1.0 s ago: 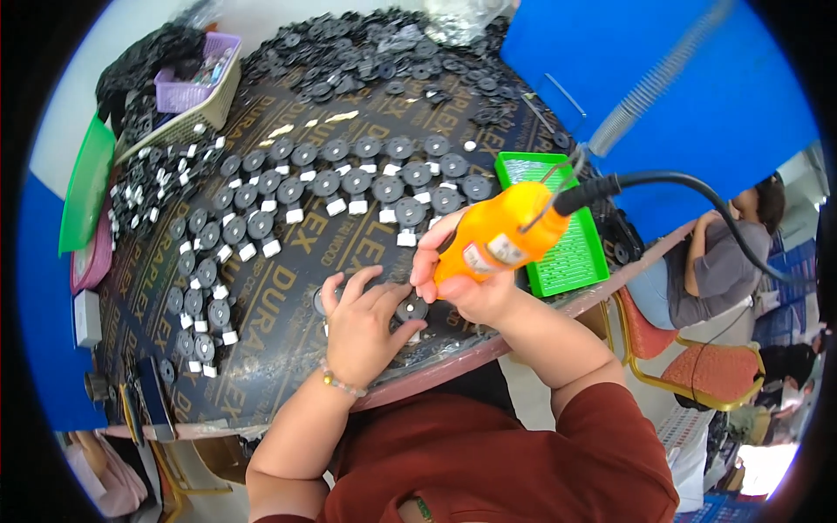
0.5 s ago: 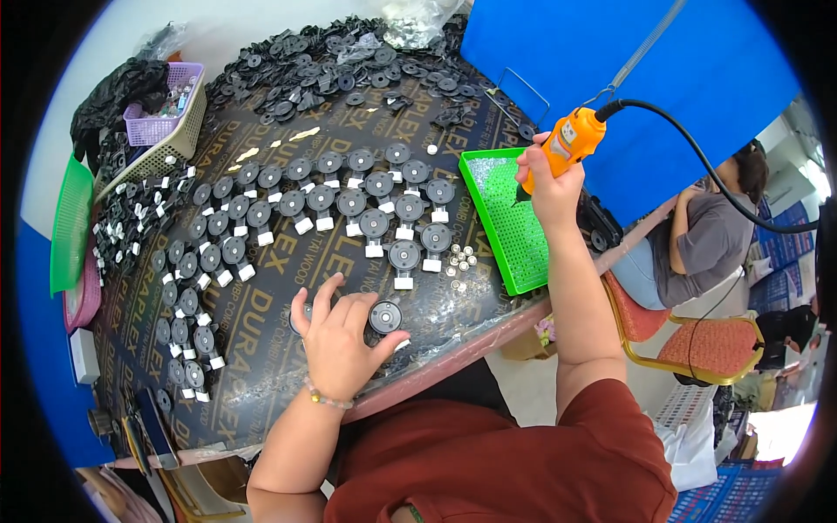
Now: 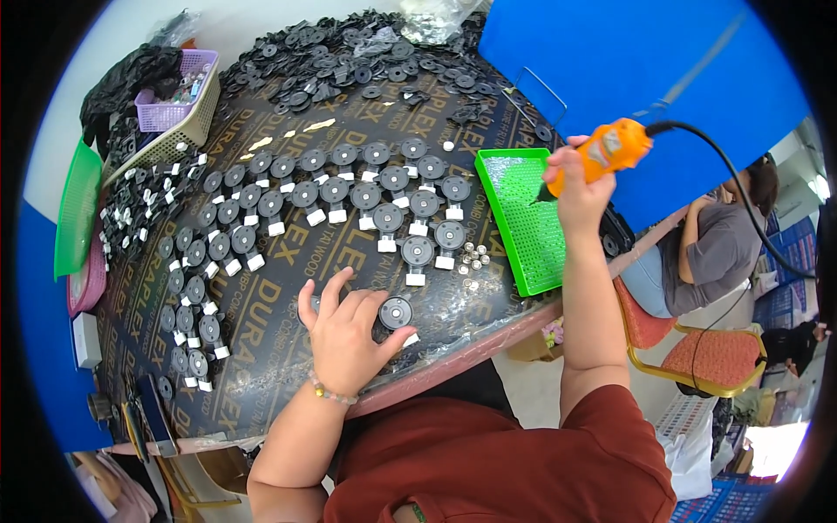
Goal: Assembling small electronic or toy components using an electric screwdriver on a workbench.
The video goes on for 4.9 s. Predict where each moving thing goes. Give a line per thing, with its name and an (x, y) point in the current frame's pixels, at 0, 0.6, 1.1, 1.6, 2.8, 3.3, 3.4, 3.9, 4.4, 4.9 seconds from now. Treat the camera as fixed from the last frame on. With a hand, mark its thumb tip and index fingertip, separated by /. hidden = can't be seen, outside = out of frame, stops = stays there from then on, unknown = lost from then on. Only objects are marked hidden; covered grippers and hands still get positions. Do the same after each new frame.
orange electric screwdriver: (599, 156) (467, 253) (469, 260) (475, 269) (581, 142) (602, 151) (619, 172) (486, 270) (472, 283) (575, 281)
black disc assembly with white tab: (395, 312) (399, 314) (399, 314) hidden (394, 307) (393, 307) (394, 307) (395, 307) (395, 305) (328, 418)
right hand: (568, 150)/(573, 142) (417, 306)/(402, 242) (419, 304)/(408, 244) (409, 322)/(406, 256) (551, 138)/(555, 133) (568, 145)/(573, 136) (580, 166)/(583, 147) (430, 323)/(418, 259) (412, 330)/(412, 275) (562, 305)/(539, 240)

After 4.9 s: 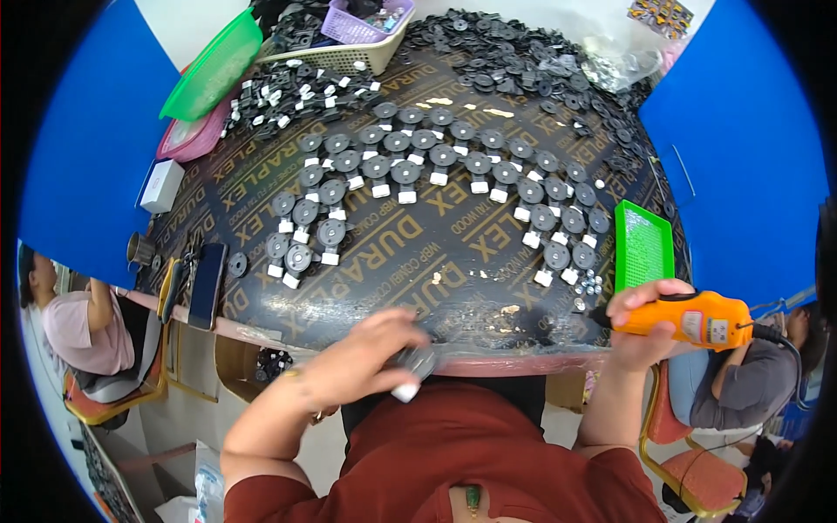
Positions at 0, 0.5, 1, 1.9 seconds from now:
orange electric screwdriver: (683, 320) (669, 309) (709, 313) (705, 232)
black disc assembly with white tab: (298, 258) (298, 258) (308, 298) (496, 282)
left hand: (413, 380)/(423, 342) (287, 348)/(286, 334) (316, 314)/(314, 285) (492, 307)/(497, 267)
right hand: (673, 332)/(667, 283) (657, 315)/(656, 272) (693, 306)/(697, 277) (687, 220)/(690, 217)

